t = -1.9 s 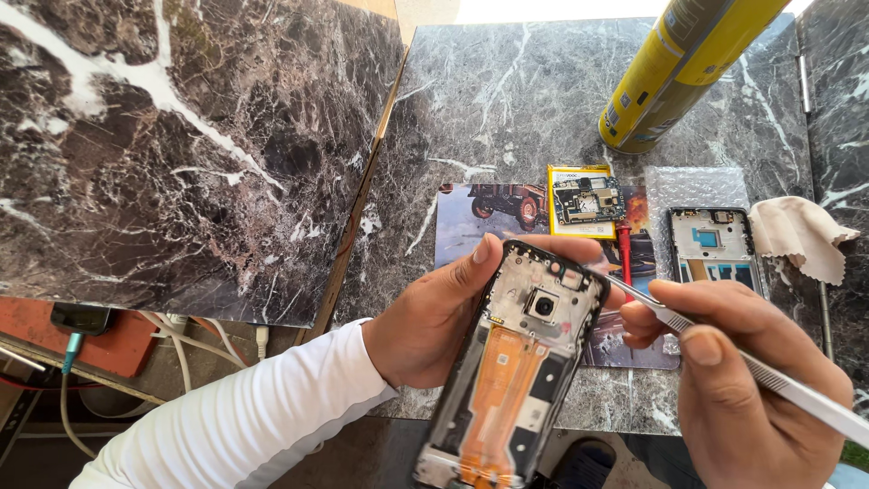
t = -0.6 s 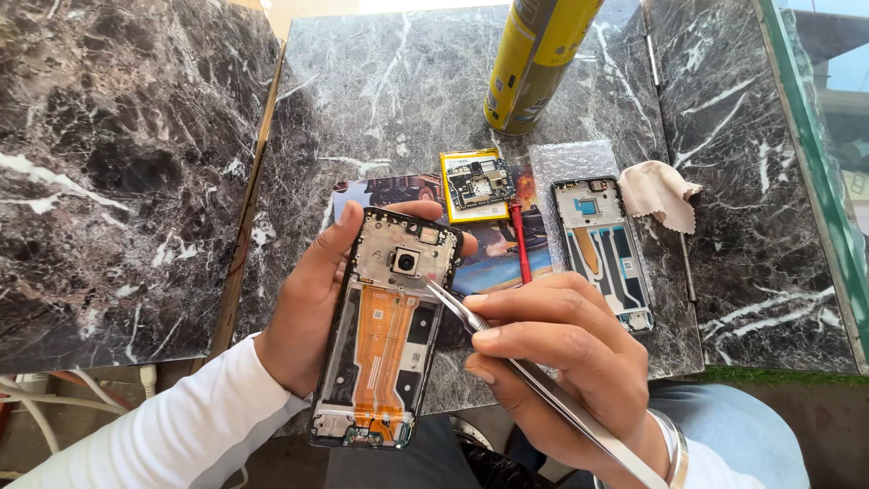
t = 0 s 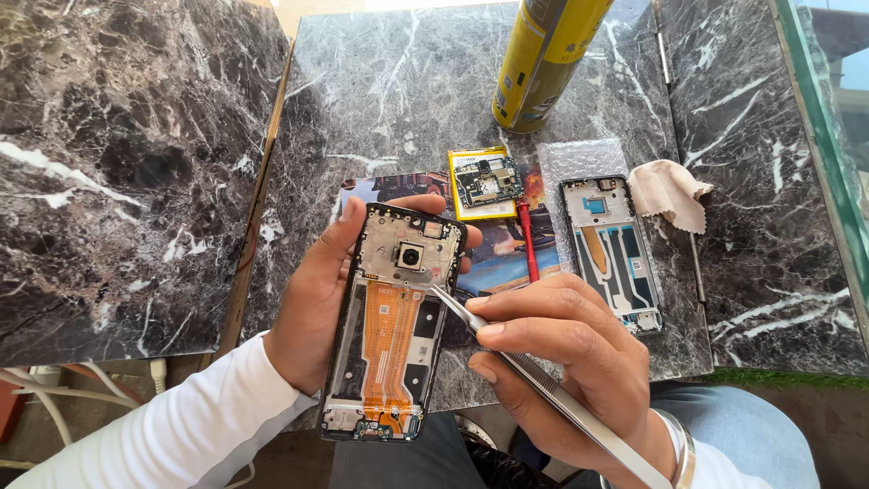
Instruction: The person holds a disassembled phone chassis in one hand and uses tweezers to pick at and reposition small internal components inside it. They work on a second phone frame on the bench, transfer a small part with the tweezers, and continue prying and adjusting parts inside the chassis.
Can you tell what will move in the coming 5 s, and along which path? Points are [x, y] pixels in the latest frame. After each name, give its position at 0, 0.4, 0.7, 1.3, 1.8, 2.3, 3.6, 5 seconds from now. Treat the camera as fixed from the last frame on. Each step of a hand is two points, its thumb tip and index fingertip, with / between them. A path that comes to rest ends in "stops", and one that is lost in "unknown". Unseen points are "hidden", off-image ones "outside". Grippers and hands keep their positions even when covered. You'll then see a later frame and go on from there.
phone chassis with orange flex cable: [394, 323] [392, 326] [391, 327] [378, 338] [382, 345] [406, 344] [397, 333] [390, 329]
metal tweezers: [550, 386] [544, 386] [542, 385] [517, 362] [537, 359] [575, 358] [627, 346] [600, 344]
small square camera module: [409, 255] [409, 261] [409, 265] [402, 274] [404, 276] [418, 283] [404, 272] [394, 265]
left hand: [349, 195]/[443, 204] [348, 198]/[441, 209] [350, 200]/[443, 211] [341, 205]/[439, 218] [341, 208]/[442, 215] [353, 228]/[443, 224] [338, 217]/[429, 211] [329, 209]/[418, 207]
right hand: [476, 360]/[495, 324] [473, 363]/[494, 327] [471, 363]/[491, 327] [469, 352]/[491, 320] [491, 346]/[511, 318] [503, 325]/[521, 292] [548, 302]/[540, 291] [512, 310]/[526, 283]

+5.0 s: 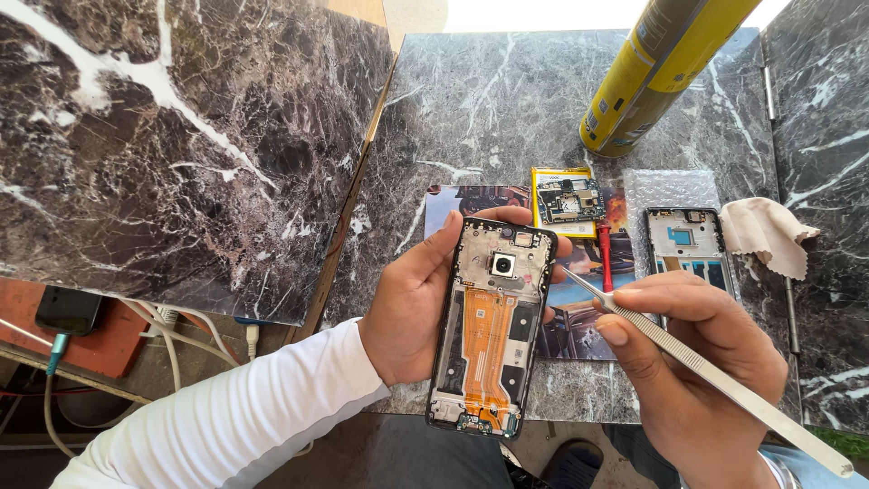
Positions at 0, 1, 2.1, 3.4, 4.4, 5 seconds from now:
phone chassis with orange flex cable: [492, 323] [523, 323] [629, 301] [583, 246] [588, 257] [584, 247]
metal tweezers: [706, 369] [726, 335] [817, 280] [676, 382] [666, 383] [654, 373]
small square camera module: [502, 265] [501, 265] [560, 311] [538, 276] [542, 282] [533, 276]
left hand: [451, 207]/[531, 215] [461, 232]/[496, 207] [536, 308]/[574, 269] [524, 289]/[544, 223] [524, 295]/[547, 228] [511, 285]/[543, 223]
right hand: [611, 324]/[629, 300] [652, 287]/[626, 269] [718, 232]/[749, 212] [599, 348]/[608, 312] [592, 358]/[599, 321] [585, 345]/[592, 322]

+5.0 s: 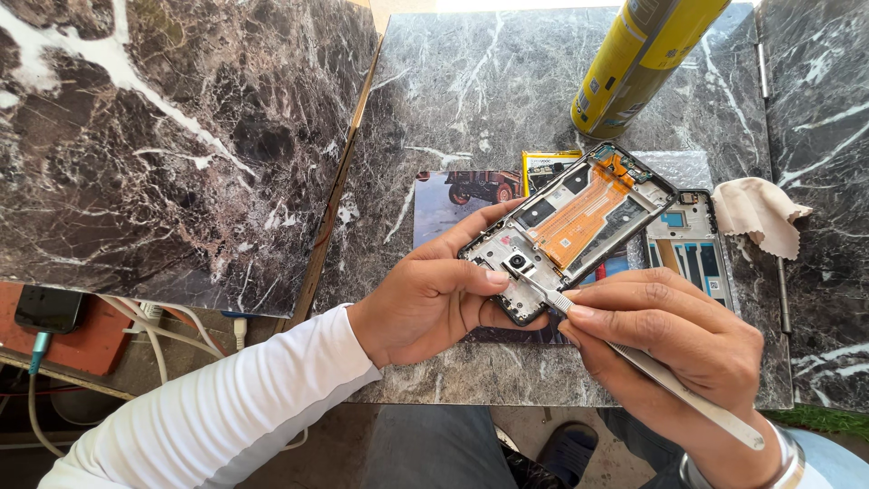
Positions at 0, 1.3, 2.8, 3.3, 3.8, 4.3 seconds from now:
phone chassis with orange flex cable: [569, 231] [564, 231] [560, 285] [565, 299] stops
metal tweezers: [638, 359] [631, 352] [623, 336] [616, 350] [614, 355] [608, 357]
small square camera module: [517, 262] [512, 262] [527, 302] [530, 313] stops
left hand: [495, 272]/[528, 208] [492, 277]/[524, 210] [516, 327]/[550, 233] [516, 336]/[556, 246] stops
right hand: [569, 331]/[575, 307] [561, 325]/[571, 305] [551, 335]/[587, 320] [560, 344]/[588, 334] [553, 352]/[582, 338] [548, 351]/[580, 340]

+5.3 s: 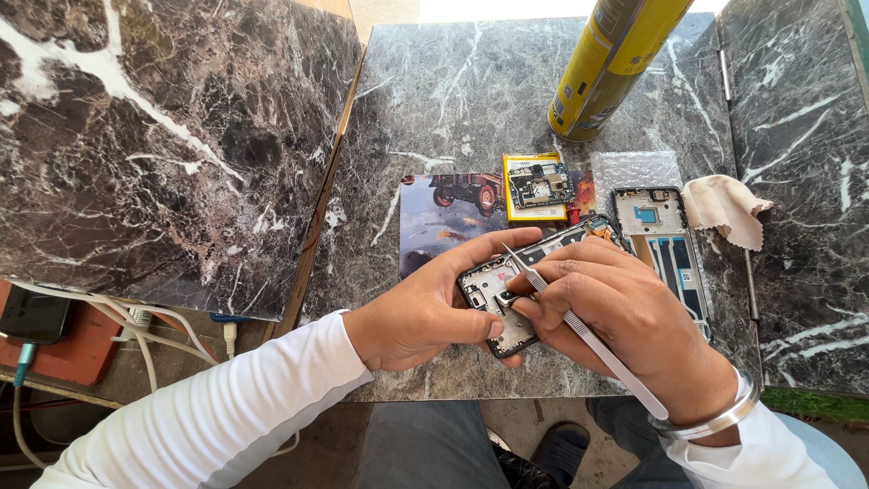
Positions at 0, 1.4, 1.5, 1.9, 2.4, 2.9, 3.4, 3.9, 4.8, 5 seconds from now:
metal tweezers: [581, 329] [590, 320] [590, 320] [599, 325] [606, 328] [607, 326] [608, 339] [574, 337] stops
small square camera module: [508, 297] [515, 295] [515, 295] [519, 300] [518, 302] [517, 311] [520, 315] [514, 318] [516, 327] [516, 328]
right hand: [529, 329]/[550, 309] [527, 314]/[559, 304] [525, 311]/[559, 302] [532, 315]/[566, 306] [549, 322]/[574, 312] [540, 326]/[575, 314] [559, 345]/[571, 324] [549, 340]/[552, 326] [546, 337]/[551, 319] [550, 333]/[552, 320]

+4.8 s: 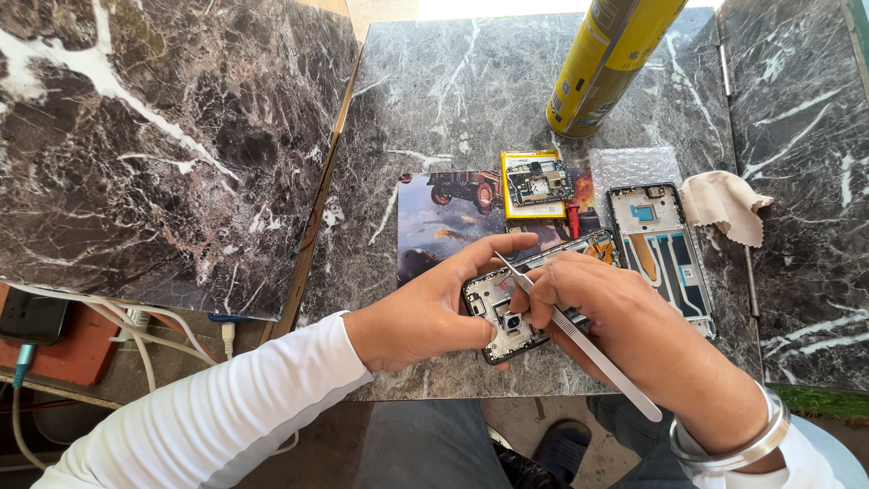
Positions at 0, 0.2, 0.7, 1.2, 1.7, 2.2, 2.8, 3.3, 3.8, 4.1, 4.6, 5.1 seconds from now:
phone chassis with orange flex cable: [546, 295] [546, 296] [546, 293] [548, 294] [548, 302] [547, 303] [549, 301] [541, 290] [542, 282] [530, 229] [527, 217] [521, 227]
metal tweezers: [574, 334] [574, 334] [578, 332] [582, 332] [581, 335] [583, 339] [588, 345] [600, 349] [748, 304] [787, 263] [676, 288] [774, 240]
small square camera module: [512, 323] [512, 324] [513, 320] [513, 321] [512, 328] [513, 332] [514, 329] [523, 331] [616, 269] [668, 234] [605, 281] [602, 276]
left hand: [493, 334]/[534, 241] [488, 335]/[531, 242] [495, 332]/[531, 240] [495, 334]/[532, 238] [492, 339]/[538, 243] [490, 339]/[536, 243] [495, 337]/[537, 242] [488, 324]/[527, 236] [488, 322]/[524, 225] [478, 283]/[495, 188] [470, 266]/[476, 189] [449, 212]/[492, 176]
right hand: [543, 333]/[547, 314] [547, 329]/[548, 315] [550, 330]/[551, 316] [535, 335]/[548, 317] [537, 333]/[552, 318] [539, 341]/[556, 325] [533, 350]/[563, 330] [536, 343]/[574, 331] [642, 277]/[691, 275] [690, 240]/[731, 240] [622, 278]/[644, 276] [701, 199]/[739, 194]

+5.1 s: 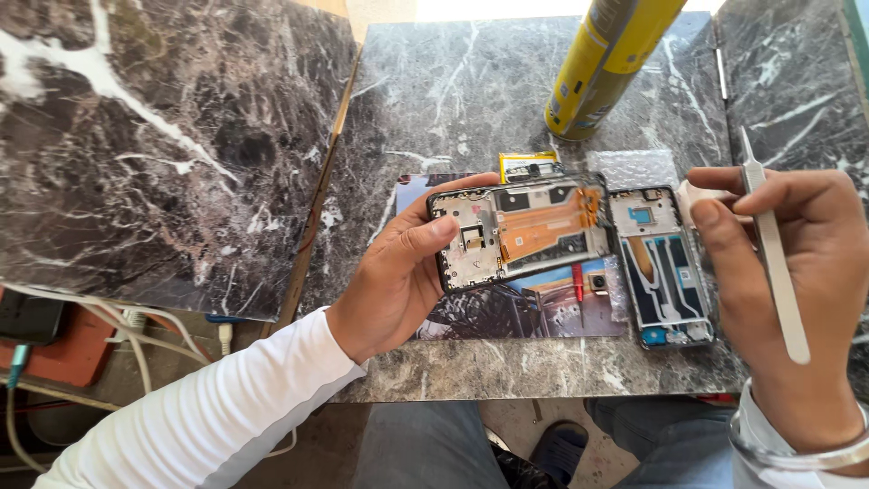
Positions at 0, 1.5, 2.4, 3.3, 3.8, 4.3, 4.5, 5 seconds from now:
phone chassis with orange flex cable: [519, 232] [468, 273] [508, 315] [512, 326] stops
metal tweezers: [771, 247] outside [725, 299] [656, 341] [660, 338] [667, 322] [643, 348] [643, 353]
left hand: [447, 217]/[490, 181] [429, 198]/[479, 197] [463, 252]/[531, 224] [469, 269]/[526, 204] [477, 277]/[529, 205] [486, 286]/[537, 211] [479, 271]/[531, 207] [468, 260]/[523, 202]
right hand: [698, 206]/[736, 201] outside/[849, 186] [677, 277]/[647, 252] [571, 314]/[562, 283] [577, 308]/[567, 284] [581, 305]/[563, 287] [568, 314]/[566, 285] [566, 303]/[565, 275]

